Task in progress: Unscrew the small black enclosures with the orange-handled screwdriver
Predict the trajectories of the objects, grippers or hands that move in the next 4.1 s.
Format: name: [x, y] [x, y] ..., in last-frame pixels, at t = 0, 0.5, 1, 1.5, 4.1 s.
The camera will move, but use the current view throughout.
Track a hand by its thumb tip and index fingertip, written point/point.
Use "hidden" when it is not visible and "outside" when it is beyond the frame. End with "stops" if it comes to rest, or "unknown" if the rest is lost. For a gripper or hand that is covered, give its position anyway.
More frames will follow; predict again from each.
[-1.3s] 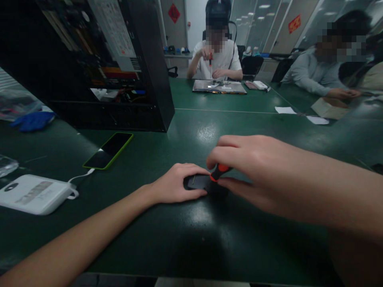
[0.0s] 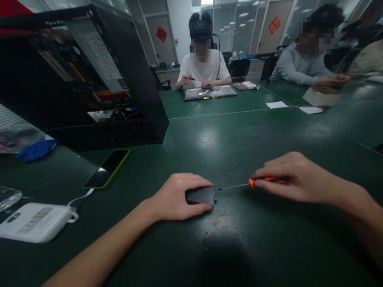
orange-handled screwdriver: [253, 183] [251, 184] [249, 185] [250, 182] [248, 175]
right hand: [259, 185]/[250, 183] [256, 184]/[249, 185] [253, 187]/[247, 187] [256, 183]/[248, 181] [249, 176]/[240, 178]

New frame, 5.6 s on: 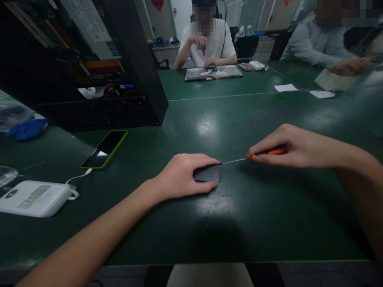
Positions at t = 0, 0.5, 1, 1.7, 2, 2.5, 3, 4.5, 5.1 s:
orange-handled screwdriver: [255, 157] [257, 157] [257, 157] [256, 157] [255, 158] [247, 162] [226, 168] [223, 170] [226, 165]
black enclosure with green circuit board: [207, 175] [207, 175] [206, 175] [207, 175] [207, 175] [207, 175] [207, 176] [203, 169] [200, 160]
flat black enclosure lid: [206, 174] [206, 174] [206, 173] [206, 174] [206, 174] [207, 174] [206, 174] [202, 166] [199, 155]
left hand: [216, 185]/[222, 166] [216, 184]/[221, 166] [216, 185]/[221, 166] [216, 185]/[221, 166] [216, 185]/[221, 166] [215, 184]/[219, 166] [215, 184]/[220, 166] [211, 179]/[213, 156] [202, 167]/[200, 151]
right hand: [257, 163]/[245, 162] [258, 164]/[247, 162] [258, 162]/[247, 161] [259, 162]/[247, 161] [258, 163]/[246, 161] [244, 170]/[235, 169] [225, 177]/[218, 174] [221, 177]/[216, 173] [224, 172]/[219, 168]

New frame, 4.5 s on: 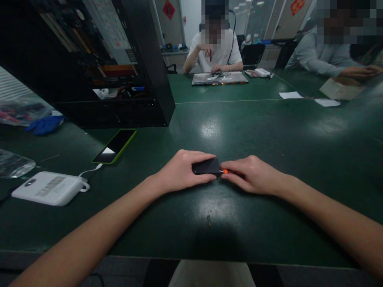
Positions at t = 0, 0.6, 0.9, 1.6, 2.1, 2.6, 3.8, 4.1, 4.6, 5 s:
orange-handled screwdriver: [226, 171] [227, 167] [221, 168] [222, 168] [218, 169] [222, 169] [229, 162] [228, 145] [228, 141] [226, 145]
black enclosure with green circuit board: [206, 169] [204, 160] [206, 159] [207, 160] [208, 161] [211, 163] stops
flat black enclosure lid: [206, 166] [203, 156] [204, 154] [205, 156] [206, 156] [208, 158] [210, 149] [193, 141] [187, 152] [187, 152]
left hand: [214, 179]/[217, 157] [206, 167]/[205, 152] [207, 166]/[206, 151] [204, 169]/[204, 153] [204, 170]/[204, 152] [206, 170]/[206, 153] [197, 151]/[206, 150] [182, 135]/[186, 134] [177, 142]/[180, 143] [179, 143]/[183, 144]
right hand: [224, 178]/[219, 174] [227, 173]/[222, 169] [222, 173]/[218, 169] [225, 174]/[220, 170] [222, 175]/[217, 170] [226, 175]/[220, 169] [233, 168]/[227, 161] [236, 151]/[228, 143] [236, 155]/[228, 148] [234, 156]/[226, 151]

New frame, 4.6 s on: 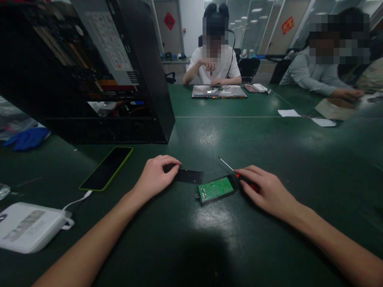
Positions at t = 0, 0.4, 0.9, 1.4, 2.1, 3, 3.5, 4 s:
orange-handled screwdriver: [238, 175] [236, 179] [239, 187] stops
black enclosure with green circuit board: [216, 190] [216, 190] [215, 190] [243, 176] outside outside stops
flat black enclosure lid: [189, 176] [190, 175] [191, 175] [192, 175] [194, 173] [211, 199] [279, 173] outside
left hand: [179, 165]/[182, 166] [182, 167]/[185, 167] [184, 172]/[187, 170] [186, 172]/[188, 170] [188, 168]/[189, 170] [214, 196]/[221, 196] [205, 183]/[209, 175] [206, 185]/[212, 180]
right hand: [242, 183]/[233, 173] [241, 185]/[232, 177] [224, 199]/[217, 174] [254, 189]/[249, 164] [381, 165]/outside [222, 188]/[221, 207] [283, 178]/[271, 162] outside

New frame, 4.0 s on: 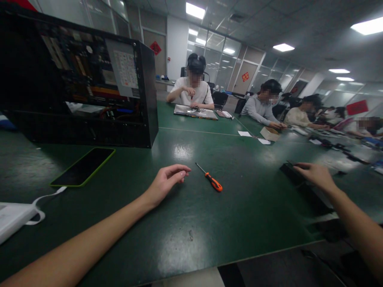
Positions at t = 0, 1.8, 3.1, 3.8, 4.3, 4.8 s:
orange-handled screwdriver: [209, 177] [209, 177] [209, 177] [209, 177] [207, 177] [218, 165]
small closed black enclosure: [312, 199] [312, 199] [311, 204] [192, 184] stops
left hand: [187, 172]/[191, 171] [187, 175]/[190, 181] [191, 181]/[193, 185] [193, 186]/[197, 171] [196, 190]/[199, 180] [198, 191]/[200, 181]
right hand: [294, 168]/[298, 167] [291, 175]/[292, 168] [316, 198]/[325, 200] [197, 196]/[195, 188] [212, 183]/[209, 180] [223, 157]/[224, 154]

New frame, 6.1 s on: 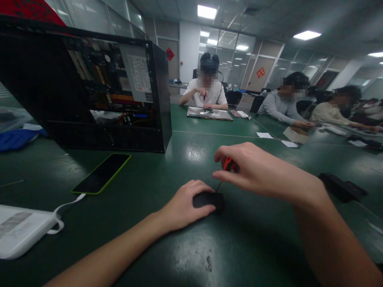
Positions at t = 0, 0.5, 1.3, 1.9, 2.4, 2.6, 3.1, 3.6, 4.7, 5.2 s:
orange-handled screwdriver: [226, 168] [227, 170] [212, 184] [212, 187] [209, 196] [213, 192] [213, 193] [225, 198] [253, 198] [253, 201]
left hand: [215, 209]/[216, 196] [206, 209]/[211, 195] [206, 212]/[209, 195] [208, 212]/[210, 195] [208, 212]/[210, 197] [208, 212]/[208, 198] [208, 212]/[210, 197] [203, 213]/[208, 200] [215, 215]/[217, 199] [217, 215]/[216, 198]
right hand: [216, 175]/[218, 170] [218, 177]/[221, 168] [210, 181]/[203, 171] [208, 183]/[203, 173] [214, 202]/[203, 205] [209, 196]/[211, 200] [211, 191]/[200, 196] [225, 202]/[227, 208] [252, 206]/[243, 206] [251, 208]/[251, 217]

